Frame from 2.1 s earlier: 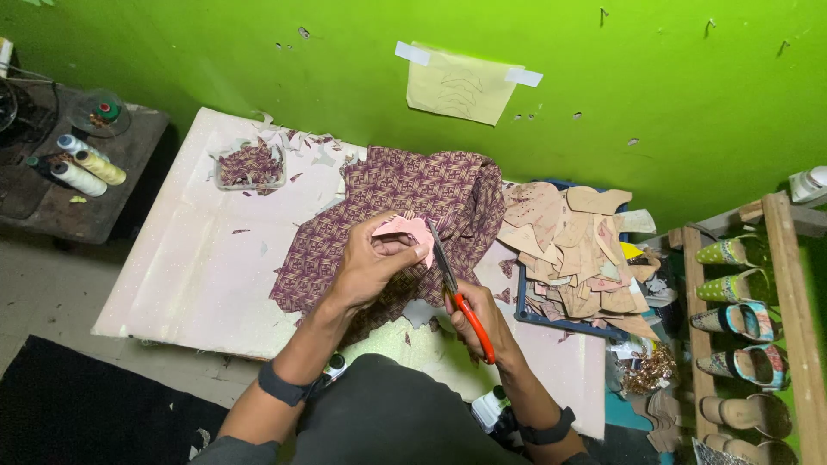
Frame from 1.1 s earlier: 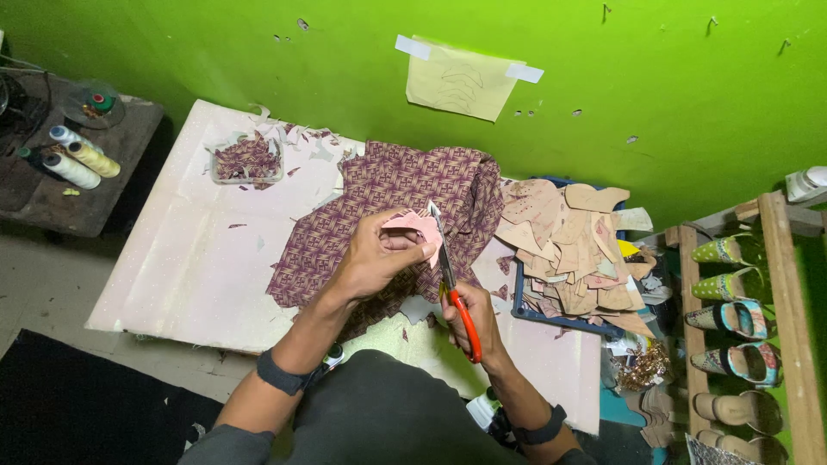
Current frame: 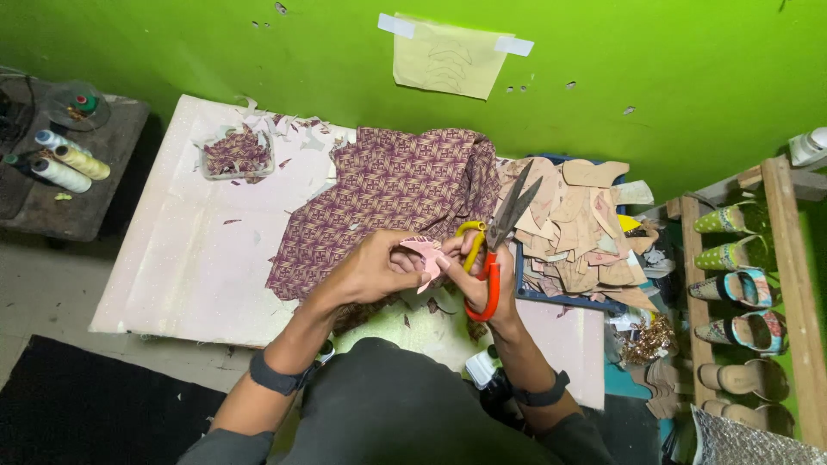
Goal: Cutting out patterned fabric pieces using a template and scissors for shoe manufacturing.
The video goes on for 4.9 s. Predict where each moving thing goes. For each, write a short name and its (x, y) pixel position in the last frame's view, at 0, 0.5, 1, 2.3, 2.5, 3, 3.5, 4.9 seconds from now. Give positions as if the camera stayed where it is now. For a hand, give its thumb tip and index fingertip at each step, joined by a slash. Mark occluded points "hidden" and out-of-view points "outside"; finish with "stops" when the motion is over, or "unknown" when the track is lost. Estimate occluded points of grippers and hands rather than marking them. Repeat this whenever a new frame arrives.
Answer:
scissors with orange and yellow handles: (494, 240) (490, 241) (449, 281) (450, 284) (449, 276) (487, 258) (473, 265) (451, 284)
small pink template: (426, 254) (428, 253) (419, 233) (421, 246) (423, 240) (431, 275) (427, 251) (428, 249)
small patterned fabric cutout: (423, 242) (436, 240) (393, 227) (397, 236) (398, 232) hidden hidden hidden
left hand: (427, 277)/(432, 259) (431, 249)/(432, 240) (417, 229)/(416, 224) (420, 241)/(414, 242) (422, 233)/(423, 231) (433, 277)/(431, 271) (427, 246)/(428, 239) (427, 240)/(426, 238)
right hand: (443, 261)/(463, 252) (443, 255)/(465, 249) (453, 311)/(442, 295) (448, 316)/(450, 303) (443, 305)/(450, 305) (446, 270)/(463, 265) (442, 282)/(459, 276) (454, 316)/(448, 308)

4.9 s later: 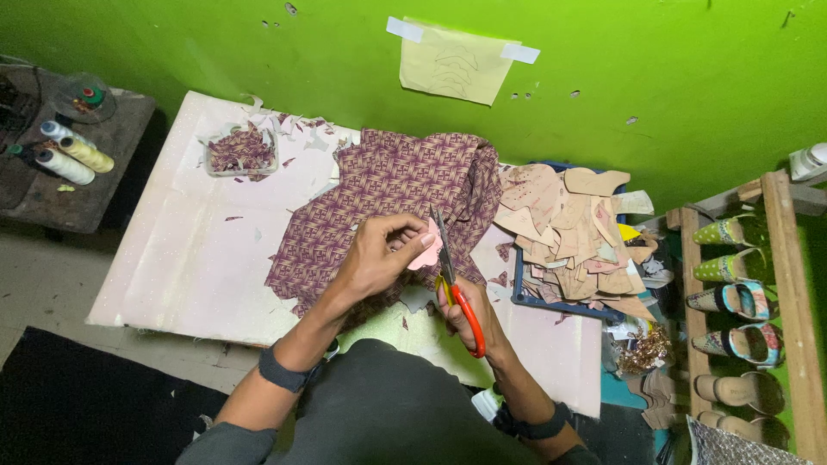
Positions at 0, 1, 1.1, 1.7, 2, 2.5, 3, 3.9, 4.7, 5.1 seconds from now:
scissors with orange and yellow handles: (451, 282) (449, 283) (449, 283) (458, 286) (447, 330) (428, 343) (416, 321) stops
small pink template: (429, 247) (425, 250) (425, 251) (408, 266) (397, 295) (365, 304) (264, 362) outside (130, 285) (149, 221)
small patterned fabric cutout: hidden hidden hidden hidden hidden hidden hidden outside (86, 262) (134, 192)
left hand: (429, 238)/(427, 236) (424, 243)/(422, 240) (425, 244)/(424, 241) (412, 263)/(410, 262) (392, 299)/(396, 293) (368, 309)/(363, 300) (259, 370)/(260, 360) outside (66, 257)/(79, 254) (119, 183)/(124, 186)
right hand: (454, 313)/(448, 306) (446, 314)/(446, 304) (447, 315)/(447, 305) (445, 297)/(468, 282) (442, 344)/(455, 327) (443, 353)/(443, 341) (349, 343)/(356, 328) (58, 454)/(53, 445) (98, 264)/(103, 250) (140, 193)/(142, 192)

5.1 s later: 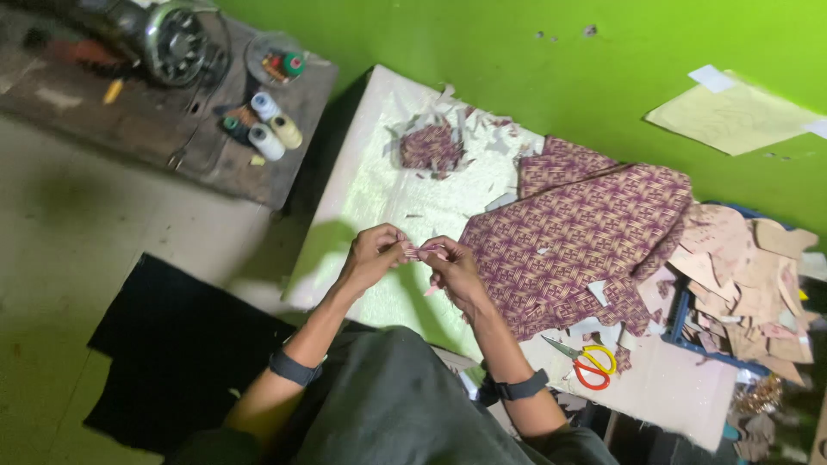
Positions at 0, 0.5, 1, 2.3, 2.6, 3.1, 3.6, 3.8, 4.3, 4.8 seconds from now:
small pink template: (432, 288) (427, 221) (440, 234) (550, 379) (592, 392) (683, 380) (683, 376) (682, 363) (637, 352) (742, 346)
large purple patterned fabric: (575, 239) (575, 239) (575, 239) (568, 249) (608, 258) (622, 254) (622, 238) (599, 246) (585, 244) (605, 247)
small patterned fabric cutout: (417, 253) (426, 188) hidden hidden hidden hidden hidden hidden hidden hidden
left hand: (409, 245)/(408, 246) (410, 182)/(410, 183) (401, 195)/(398, 185) (522, 327)/(520, 316) (589, 313)/(591, 295) (595, 358)/(609, 311) (617, 316)/(618, 272) (604, 275)/(598, 268) (561, 266)/(557, 257) (607, 193)/(620, 189)
right hand: (421, 254)/(420, 251) (431, 190)/(430, 189) (441, 206)/(451, 198) (546, 354)/(544, 346) (592, 362)/(581, 348) (706, 343)/(695, 330) (730, 344)/(730, 340) (720, 334)/(723, 329) (666, 321)/(671, 321) (775, 319)/(779, 335)

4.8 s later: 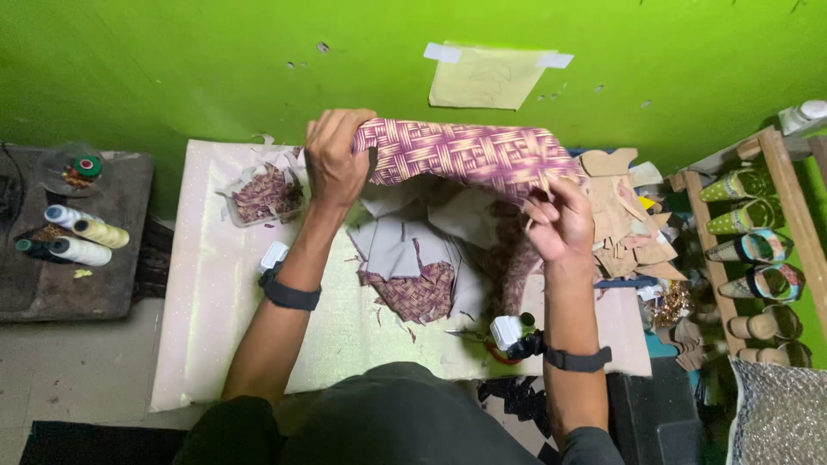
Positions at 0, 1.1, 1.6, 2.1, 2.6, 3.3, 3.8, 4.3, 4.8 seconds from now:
small pink template: (536, 213) (467, 267) (463, 268) (429, 244) (428, 243) (421, 238) (423, 242) stops
left hand: (365, 129)/(370, 121) (407, 219)/(420, 214) (409, 221)/(425, 217) (405, 221)/(422, 213) (416, 230)/(421, 221) (412, 228)/(415, 212) (414, 231)/(416, 214) (415, 234)/(417, 223) (421, 240)/(422, 226)
right hand: (547, 179)/(554, 190) (468, 228)/(468, 233) (467, 240)/(462, 241) (447, 238)/(447, 234) (442, 240)/(444, 235) (439, 249)/(426, 242) (440, 234)/(441, 231) (442, 234)/(445, 232) (440, 238)/(447, 237)

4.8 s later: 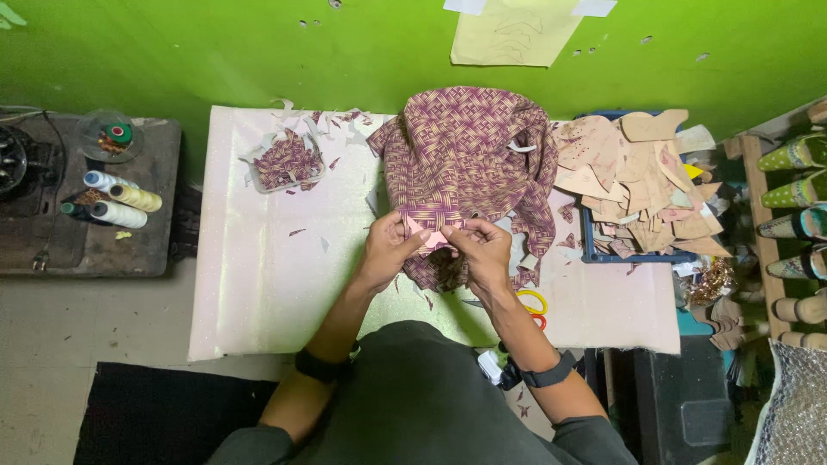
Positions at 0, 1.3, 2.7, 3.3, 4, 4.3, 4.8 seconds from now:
scissors with orange and yellow handles: (525, 307) (525, 307) (518, 301) (501, 314) (507, 258) (520, 210) (529, 189)
small pink template: (432, 238) (434, 236) (420, 244) (407, 246) (427, 233) (421, 231) (422, 226)
left hand: (426, 232)/(428, 217) (422, 226)/(426, 212) (417, 241)/(418, 214) (402, 244)/(404, 216) (423, 229)/(425, 203) (417, 226)/(417, 203) (424, 225)/(420, 203)
right hand: (447, 230)/(455, 229) (455, 225)/(456, 226) (505, 294)/(509, 290) (504, 316)/(518, 301) (459, 265)/(459, 263) (444, 224)/(461, 219) (448, 217)/(469, 214)

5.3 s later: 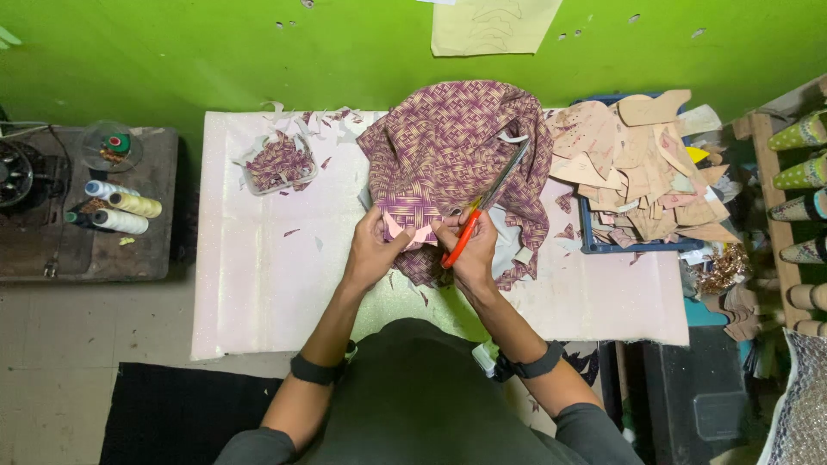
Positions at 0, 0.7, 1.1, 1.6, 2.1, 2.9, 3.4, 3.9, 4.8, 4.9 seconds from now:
scissors with orange and yellow handles: (477, 209) (475, 212) (475, 239) (460, 276) (457, 280) (446, 262) (447, 263) (463, 275) (462, 283) (461, 283)
small pink template: (408, 232) (408, 233) (401, 227) (398, 225) (392, 226) (399, 230) (399, 232) (398, 238) (398, 245) (397, 246)
left hand: (412, 230)/(408, 210) (416, 235)/(410, 203) (405, 229)/(396, 195) (404, 226)/(396, 193) (399, 227)/(389, 195) (406, 233)/(395, 198) (405, 235)/(393, 197) (405, 246)/(407, 195) (401, 258)/(421, 210) (402, 257)/(422, 213)
right hand: (435, 224)/(458, 222) (436, 227)/(458, 223) (463, 247)/(466, 253) (466, 289)/(453, 303) (472, 295)/(451, 308) (465, 274)/(444, 294) (472, 275)/(453, 300) (485, 290)/(483, 306) (486, 306)/(486, 304) (488, 306)/(485, 304)

